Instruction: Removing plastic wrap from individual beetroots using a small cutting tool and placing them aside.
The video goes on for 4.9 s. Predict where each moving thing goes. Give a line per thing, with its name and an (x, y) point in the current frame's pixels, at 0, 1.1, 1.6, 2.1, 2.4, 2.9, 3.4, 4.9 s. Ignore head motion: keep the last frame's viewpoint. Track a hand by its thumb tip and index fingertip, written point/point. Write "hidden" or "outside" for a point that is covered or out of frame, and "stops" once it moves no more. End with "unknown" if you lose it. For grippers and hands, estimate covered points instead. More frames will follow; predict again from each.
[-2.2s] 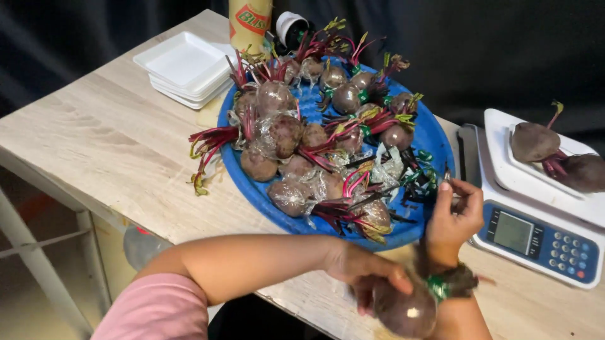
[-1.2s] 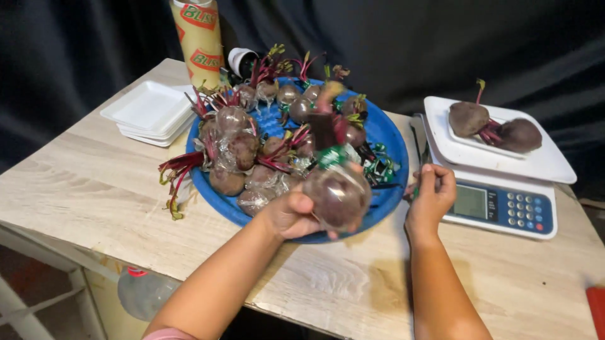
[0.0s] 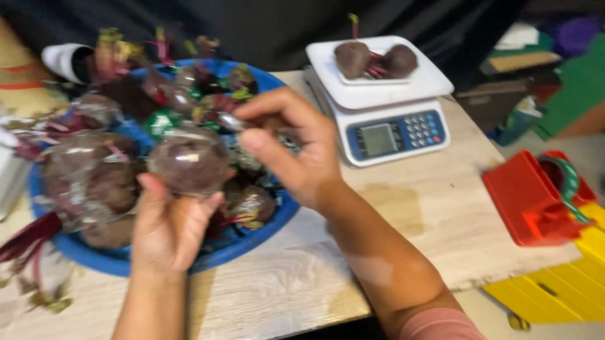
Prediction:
plastic-wrapped beetroot: (189, 162) (193, 180) (185, 167) (180, 165) (164, 164) (165, 166) (174, 170) (175, 171)
utility knife with green tip: (260, 129) (280, 128) (233, 116) (227, 161) (209, 157) (243, 187) (221, 159) (290, 142)
green printed tape strip: (164, 123) hidden (168, 134) (165, 130) (156, 133) (155, 140) (165, 140) (162, 141)
left hand: (149, 174)/(178, 154) (168, 181)/(178, 144) (180, 178)/(160, 141) (178, 172)/(159, 134) (176, 174)/(145, 135) (187, 178)/(130, 140) (192, 178)/(148, 140) (194, 183)/(144, 146)
right hand: (246, 133)/(241, 107) (257, 111)/(245, 90) (229, 116)/(219, 92) (205, 146)/(190, 126) (201, 161)/(185, 128) (205, 155)/(181, 125) (209, 146)/(187, 115) (267, 96)/(251, 69)

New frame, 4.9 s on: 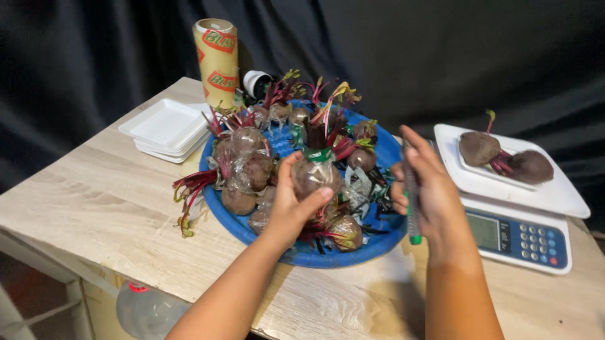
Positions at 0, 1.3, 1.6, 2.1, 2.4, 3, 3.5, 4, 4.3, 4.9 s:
plastic-wrapped beetroot: (316, 178) (327, 194) (327, 198) (330, 196) (332, 190) (314, 178) (306, 181) (299, 175) (307, 179) (312, 183)
utility knife with green tip: (411, 194) (357, 200) (356, 200) (370, 204) (374, 192) (332, 209) (400, 165) (437, 196) (434, 188) (426, 181)
green printed tape strip: (319, 155) (354, 162) (354, 168) (361, 174) (359, 171) (357, 164) (354, 157) (410, 178) (397, 204) (383, 192)
left hand: (328, 192)/(301, 153) (342, 196)/(335, 171) (338, 190)/(335, 172) (340, 194)/(335, 187) (335, 192)/(341, 189) (314, 182)/(312, 164) (293, 174)/(307, 175) (288, 166)/(315, 165) (296, 170)/(321, 171) (302, 175)/(315, 156)
right hand: (409, 152)/(403, 129) (347, 203)/(354, 186) (354, 201)/(359, 187) (364, 207)/(364, 169) (373, 201)/(373, 158) (341, 207)/(328, 177) (379, 168)/(382, 146) (424, 162)/(428, 152) (417, 188)/(417, 168) (407, 178)/(414, 156)

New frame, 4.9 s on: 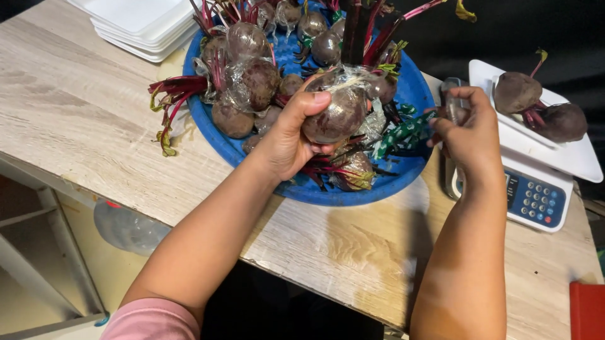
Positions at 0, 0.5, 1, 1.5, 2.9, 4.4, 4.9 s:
plastic-wrapped beetroot: (334, 110) (335, 111) (334, 111) (335, 112) (331, 91) (355, 113) (360, 131)
utility knife with green tip: (456, 127) (458, 139) (449, 131) (447, 129) (371, 155) (427, 105) (419, 105)
green printed tape strip: (402, 134) (414, 154) (409, 156) (411, 157) hidden hidden hidden
left hand: (326, 97)/(341, 77) (328, 99)/(341, 74) (329, 99)/(344, 79) (328, 98)/(345, 78) (359, 115)/(313, 60) (373, 143)/(353, 80) (346, 146)/(348, 109)
right hand: (434, 122)/(450, 96) (446, 130)/(466, 106) (423, 151)/(449, 114) (429, 143)/(446, 118) (369, 151)/(353, 139) (395, 92)/(397, 100) (399, 88)/(392, 88)

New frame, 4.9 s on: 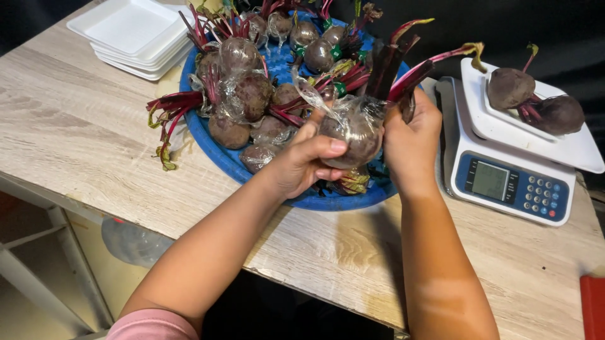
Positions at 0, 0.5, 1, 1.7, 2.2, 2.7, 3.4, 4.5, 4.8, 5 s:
plastic-wrapped beetroot: (351, 135) (329, 105) (344, 88) (337, 104) (343, 115) (335, 108) (357, 120) (345, 108) (348, 114) (350, 119)
utility knife with green tip: (407, 106) (410, 104) (396, 114) (440, 109) (401, 124) (379, 129) (422, 120) (461, 101) (497, 98) (439, 123)
left hand: (337, 151)/(339, 114) (356, 134)/(306, 84) (320, 99)/(301, 58) (334, 112)/(329, 87) (344, 131)/(331, 86) (340, 119)/(320, 79) (369, 144)/(355, 91) (348, 129)/(339, 73) (365, 144)/(344, 85) (362, 146)/(361, 103)
right hand: (387, 91)/(379, 91) (395, 86)/(384, 83) (360, 113)/(369, 82) (427, 94)/(443, 61) (377, 115)/(386, 94) (369, 125)/(367, 115) (389, 106)/(390, 93) (442, 110)/(453, 86) (459, 90)/(473, 77) (404, 116)/(406, 96)

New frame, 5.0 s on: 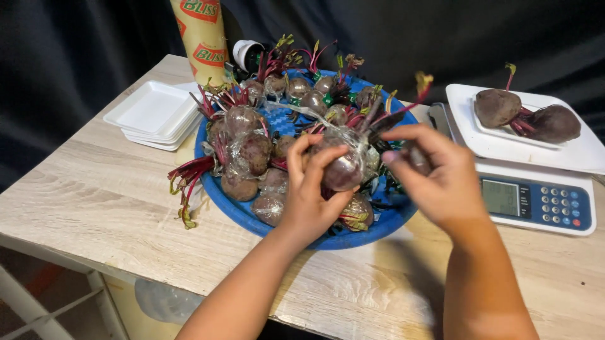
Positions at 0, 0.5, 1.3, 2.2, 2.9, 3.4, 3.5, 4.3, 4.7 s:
plastic-wrapped beetroot: (338, 165) (338, 168) (328, 158) (336, 165) (340, 166) (348, 173) (347, 173) (345, 181) (342, 176)
utility knife with green tip: (419, 159) (377, 173) (443, 166) (398, 180) (391, 185) (387, 190) (386, 187) (379, 184) (371, 185)
left hand: (355, 186)/(345, 152) (354, 181)/(331, 146) (310, 154)/(329, 148) (362, 183)/(327, 144) (365, 186)/(332, 146) (367, 194)/(343, 151) (367, 194)/(341, 150) (361, 198)/(341, 155) (358, 194)/(336, 152)
right hand: (386, 156)/(384, 139) (367, 174)/(359, 159) (434, 166)/(435, 146) (397, 186)/(395, 161) (390, 188)/(384, 198) (385, 190)/(383, 188) (386, 189)/(386, 182) (386, 196)/(385, 178) (381, 194)/(379, 178)

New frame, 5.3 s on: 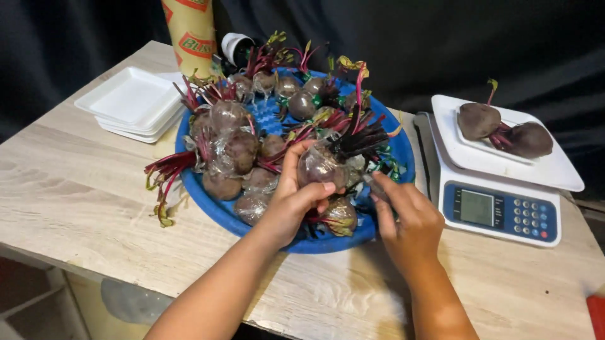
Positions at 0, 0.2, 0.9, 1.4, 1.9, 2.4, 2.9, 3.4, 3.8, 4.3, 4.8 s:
plastic-wrapped beetroot: (322, 168) (321, 170) (319, 173) (308, 173) (323, 175) (318, 180) (319, 175) (307, 170) (319, 177) stops
utility knife with green tip: (376, 187) (371, 191) (379, 186) (362, 211) (368, 196) (382, 192) (379, 190) (380, 186) (373, 191) (367, 193) (365, 193)
left hand: (331, 187)/(314, 146) (324, 176)/(309, 142) (322, 169)/(314, 145) (280, 146)/(324, 149) (320, 175)/(314, 151) (317, 164)/(308, 149) (311, 161)/(316, 144) (284, 142)/(325, 162) (304, 152)/(327, 166) (307, 157)/(315, 158) (308, 159)/(316, 156)
right hand: (374, 191)/(375, 175) (372, 196)/(368, 178) (383, 190)/(377, 172) (372, 217)/(362, 196) (375, 200)/(367, 182) (383, 201)/(377, 195) (369, 213)/(365, 187) (384, 209)/(383, 177) (386, 206)/(378, 180) (379, 206)/(371, 181) (378, 207)/(371, 183)

